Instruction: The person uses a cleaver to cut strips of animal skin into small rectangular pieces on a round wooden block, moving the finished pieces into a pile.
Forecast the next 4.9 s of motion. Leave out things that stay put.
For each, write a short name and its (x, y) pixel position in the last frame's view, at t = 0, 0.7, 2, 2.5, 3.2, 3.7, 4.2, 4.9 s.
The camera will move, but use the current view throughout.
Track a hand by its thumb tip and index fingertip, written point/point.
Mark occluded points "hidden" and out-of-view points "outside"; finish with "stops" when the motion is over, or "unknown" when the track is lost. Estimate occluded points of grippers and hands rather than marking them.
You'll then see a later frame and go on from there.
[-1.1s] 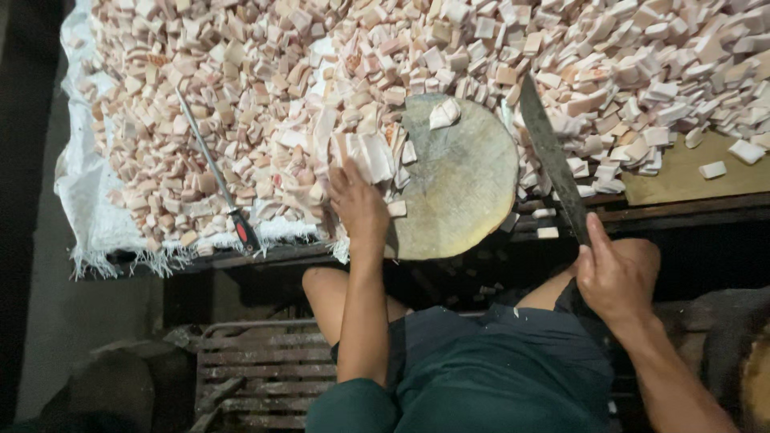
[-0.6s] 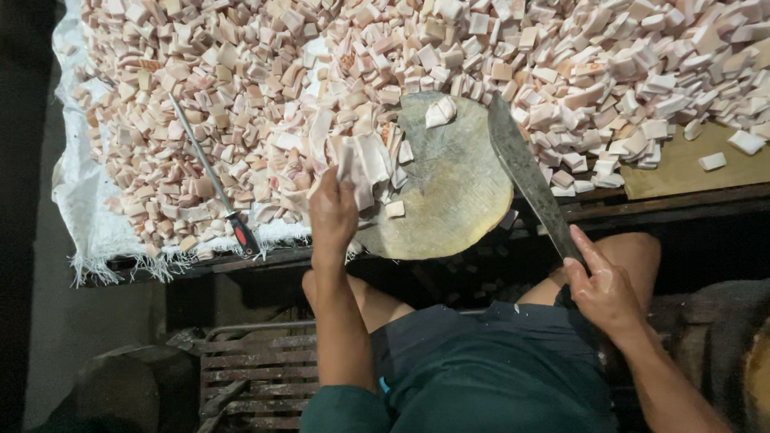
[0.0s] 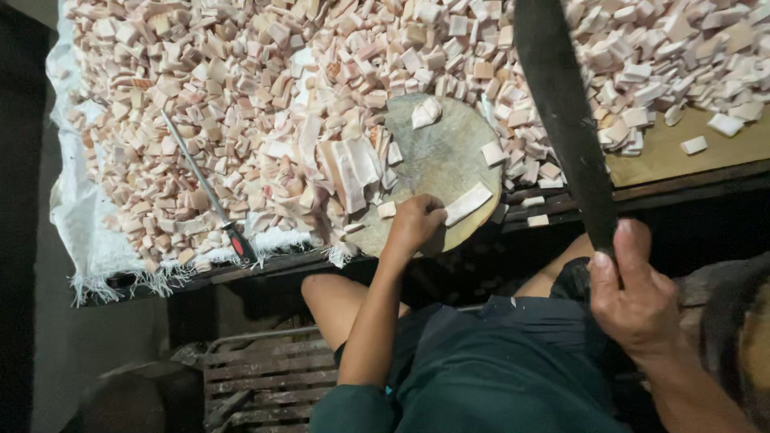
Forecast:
long dark cleaver: (575, 142) (488, 207) (556, 172) (556, 162) (478, 185) (459, 213) (509, 169) (508, 188)
long pale animal skin strip: (362, 161) (362, 161) (364, 162) (469, 142) (401, 189) (371, 201) (461, 198) (468, 204)
flat white animal skin strip: hidden hidden hidden hidden hidden (446, 181) (494, 126) (490, 128)
left hand: (442, 214)/(439, 210) (449, 207)/(446, 203) (355, 183)/(349, 177) (454, 158)/(450, 136) (395, 195)/(385, 181) (365, 207)/(354, 195) (456, 210)/(444, 195) (449, 235)/(442, 225)
right hand: (595, 266)/(596, 256) (550, 278)/(534, 236) (588, 243)/(590, 214) (577, 259)/(587, 221) (527, 254)/(523, 213) (528, 280)/(510, 236) (551, 238)/(548, 203) (564, 272)/(555, 234)

